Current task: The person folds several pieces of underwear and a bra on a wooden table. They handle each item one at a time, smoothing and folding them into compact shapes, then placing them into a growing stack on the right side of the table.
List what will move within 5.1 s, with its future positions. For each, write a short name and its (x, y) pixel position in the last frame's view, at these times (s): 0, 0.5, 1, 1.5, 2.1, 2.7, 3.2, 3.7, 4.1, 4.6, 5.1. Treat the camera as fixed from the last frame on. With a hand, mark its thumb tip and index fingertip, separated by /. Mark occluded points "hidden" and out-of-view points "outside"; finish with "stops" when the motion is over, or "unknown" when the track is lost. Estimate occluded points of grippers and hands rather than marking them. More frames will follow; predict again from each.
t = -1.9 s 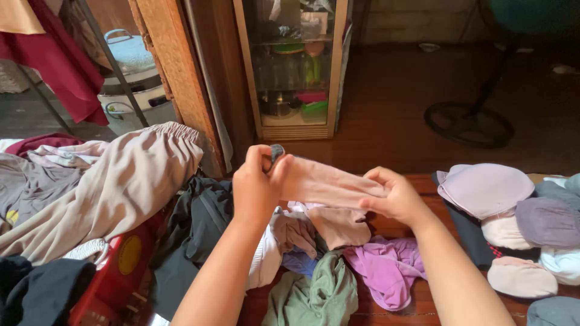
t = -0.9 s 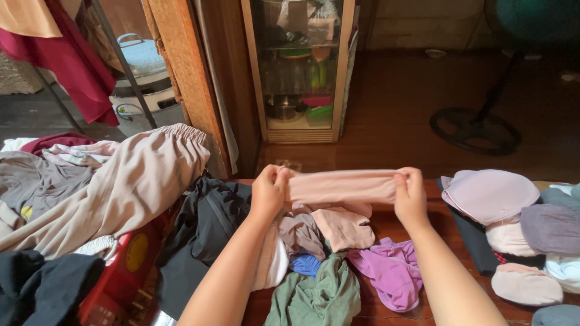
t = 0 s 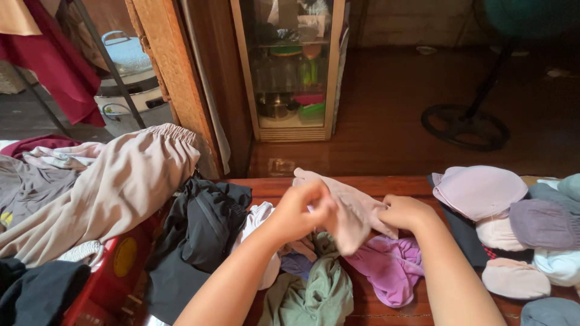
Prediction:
pale pink sock with grey sole: (352, 197) (378, 224) (369, 218) (349, 205) (348, 204) (349, 186) (323, 181) (332, 185) (324, 204) (344, 192) (388, 189)
pale pink sock with grey sole: (344, 225) (321, 181) (356, 195) (342, 197) (342, 199) (344, 195) (320, 175) (332, 182) (324, 201) (344, 189) (385, 186)
left hand: (330, 206)/(329, 201) (295, 166)/(289, 155) (317, 166)/(317, 154) (314, 190)/(302, 170) (319, 181)/(330, 165) (318, 160)/(325, 161) (273, 169)/(261, 147) (272, 169)/(276, 160) (310, 196)/(304, 166) (336, 178)/(344, 165) (347, 248)/(350, 227)
right hand: (376, 213)/(384, 212) (360, 210)/(355, 194) (402, 201)/(399, 192) (363, 207)/(364, 193) (352, 204)/(355, 179) (349, 222)/(346, 207) (370, 186)/(378, 160) (397, 168)/(409, 167) (342, 203)/(354, 166) (338, 210)/(332, 181) (423, 154)/(425, 143)

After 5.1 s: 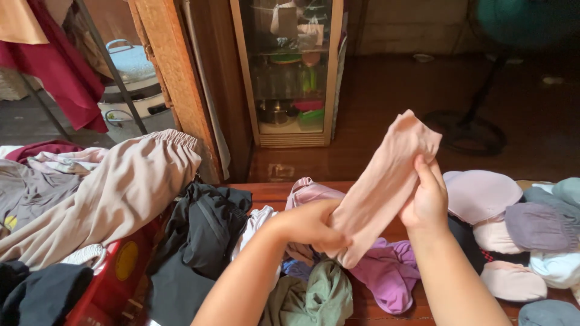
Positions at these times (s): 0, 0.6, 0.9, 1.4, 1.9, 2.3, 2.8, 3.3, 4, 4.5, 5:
pale pink sock with grey sole: (385, 188) (400, 170) (412, 165) (385, 167) (383, 191) (405, 182) (365, 232) (362, 216) (358, 221) (360, 216) (360, 216)
pale pink sock with grey sole: (382, 186) (395, 168) (407, 166) (381, 168) (379, 193) (401, 181) (364, 230) (361, 216) (358, 221) (360, 216) (360, 216)
magenta underwear: (388, 272) (388, 272) (387, 249) (200, 239) stops
light pink bra: (313, 195) (313, 195) (313, 195) (327, 196) (276, 202) (292, 201) stops
olive green underwear: (313, 295) (313, 295) (313, 295) (313, 295) (287, 295) (320, 280) stops
white garment with elastic band: (254, 231) (254, 231) (254, 231) (254, 231) (218, 270) (232, 269) stops
brown underwear: (300, 252) (300, 252) (300, 252) (300, 252) (239, 250) (280, 231) stops
blue garment: (295, 269) hidden hidden hidden (269, 282) hidden hidden hidden hidden hidden hidden
left hand: (345, 247)/(348, 226) (375, 215)/(368, 215) (374, 225)/(382, 225) (371, 255)/(368, 213) (320, 245)/(314, 206) (371, 184)/(391, 171) (349, 266)/(349, 257) (351, 230)/(343, 219) (341, 236)/(356, 230) (359, 244)/(348, 236) (337, 236)/(346, 236)
right hand: (419, 155)/(421, 144) (398, 161)/(420, 149) (415, 157)/(427, 147) (394, 152)/(402, 146) (390, 176)/(390, 171) (400, 191)/(406, 171) (383, 259)/(379, 256) (373, 246)/(384, 232) (380, 235)/(391, 241) (375, 241)/(393, 238) (377, 240)/(389, 241)

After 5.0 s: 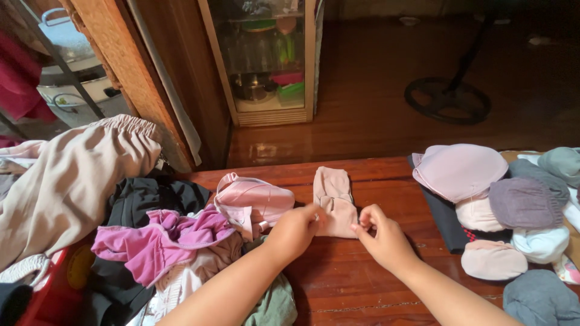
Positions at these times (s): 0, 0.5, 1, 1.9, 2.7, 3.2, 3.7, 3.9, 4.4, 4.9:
pale pink sock with grey sole: (334, 204) (331, 203) (328, 200) (324, 201) (329, 209) (332, 209) (332, 212) (333, 217) (334, 214) (335, 211)
pale pink sock with grey sole: (334, 204) (331, 203) (328, 200) (324, 201) (329, 209) (332, 209) (332, 212) (333, 217) (334, 214) (335, 211)
left hand: (312, 226)/(320, 226) (317, 229)/(326, 210) (318, 214)/(318, 207) (310, 203)/(314, 199) (319, 225)/(315, 208) (321, 214)/(320, 206) (326, 215)/(320, 206) (321, 217)/(320, 208) (326, 231)/(320, 212) (330, 223)/(334, 205)
right hand: (353, 227)/(365, 228) (346, 238)/(339, 218) (346, 218)/(343, 207) (335, 205)/(337, 199) (335, 225)/(331, 195) (333, 221)/(337, 210) (336, 216)/(341, 212) (335, 220)/(343, 216) (333, 228)/(342, 192) (334, 218)/(338, 185)

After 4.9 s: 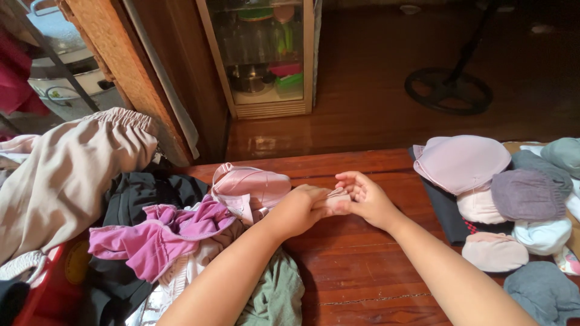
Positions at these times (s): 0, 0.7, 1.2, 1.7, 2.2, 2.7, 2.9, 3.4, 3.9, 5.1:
pale pink sock with grey sole: (334, 202) (338, 186) (333, 192) (338, 196) (326, 216) (328, 212) (332, 214) (340, 208) (394, 201) outside
pale pink sock with grey sole: (334, 202) (338, 186) (333, 192) (338, 196) (326, 216) (328, 212) (332, 214) (340, 208) (394, 201) outside
left hand: (330, 213)/(333, 196) (332, 196)/(332, 187) (323, 205)/(335, 184) (320, 205)/(339, 176) (311, 203)/(320, 192) (300, 201)/(314, 181) (322, 191)/(326, 185) (321, 187)/(321, 174) (358, 205)/(351, 179) (369, 166)/(390, 151)
right hand: (334, 208)/(338, 176) (336, 198)/(344, 172) (331, 201)/(329, 190) (343, 192)/(347, 170) (351, 194)/(327, 192) (339, 190)/(333, 194) (344, 188)/(340, 186) (330, 214)/(331, 194) (380, 214)/(377, 186) (502, 172)/(495, 142)

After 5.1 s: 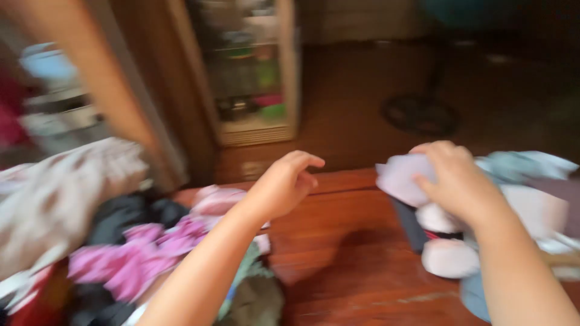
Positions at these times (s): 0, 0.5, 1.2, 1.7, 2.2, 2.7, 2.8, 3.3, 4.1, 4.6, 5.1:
light pink bra: (220, 203) (248, 197) (287, 175) (274, 236) (268, 207) (244, 192) (220, 195) (258, 203) (275, 201) (281, 199) (280, 199)
left hand: (305, 181)/(322, 166) (232, 194)/(224, 184) (264, 211)/(252, 201) (255, 198)/(253, 207) (238, 173)/(241, 172) (177, 152)/(190, 147) (162, 154)/(180, 146) (250, 184)/(245, 183) (252, 187)/(255, 191) (256, 178)/(261, 180) (262, 184)/(261, 179)
right hand: (419, 178)/(413, 154) (263, 205)/(257, 181) (316, 155)/(312, 149) (257, 235)/(254, 198) (321, 188)/(312, 164) (292, 223)/(275, 177) (311, 218)/(301, 165) (266, 185)/(266, 177) (275, 186)/(278, 186) (278, 169)/(276, 174) (282, 172)/(282, 171)

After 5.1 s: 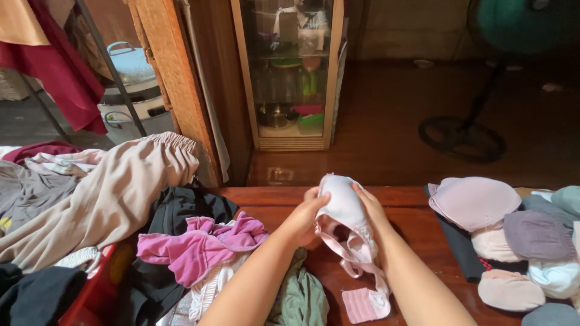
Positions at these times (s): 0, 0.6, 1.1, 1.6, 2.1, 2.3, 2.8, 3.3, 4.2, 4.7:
light pink bra: (343, 210) (324, 194) (324, 187) (328, 191) (341, 194) (338, 197) (333, 198) (320, 171) (319, 176) (328, 191)
left hand: (330, 192)/(326, 188) (299, 182)/(296, 179) (297, 179)/(295, 176) (307, 184)/(305, 182) (326, 200)/(332, 192) (316, 196)/(322, 188) (340, 201)/(331, 205) (348, 195)/(327, 179) (314, 195)/(314, 192) (314, 201)/(322, 197)
right hand: (349, 184)/(345, 183) (340, 205)/(336, 188) (350, 204)/(346, 175) (348, 211)/(344, 194) (347, 190)/(346, 186) (345, 191)/(345, 184) (344, 187)/(359, 160) (341, 184)/(319, 194) (333, 198)/(336, 189) (347, 190)/(342, 191)

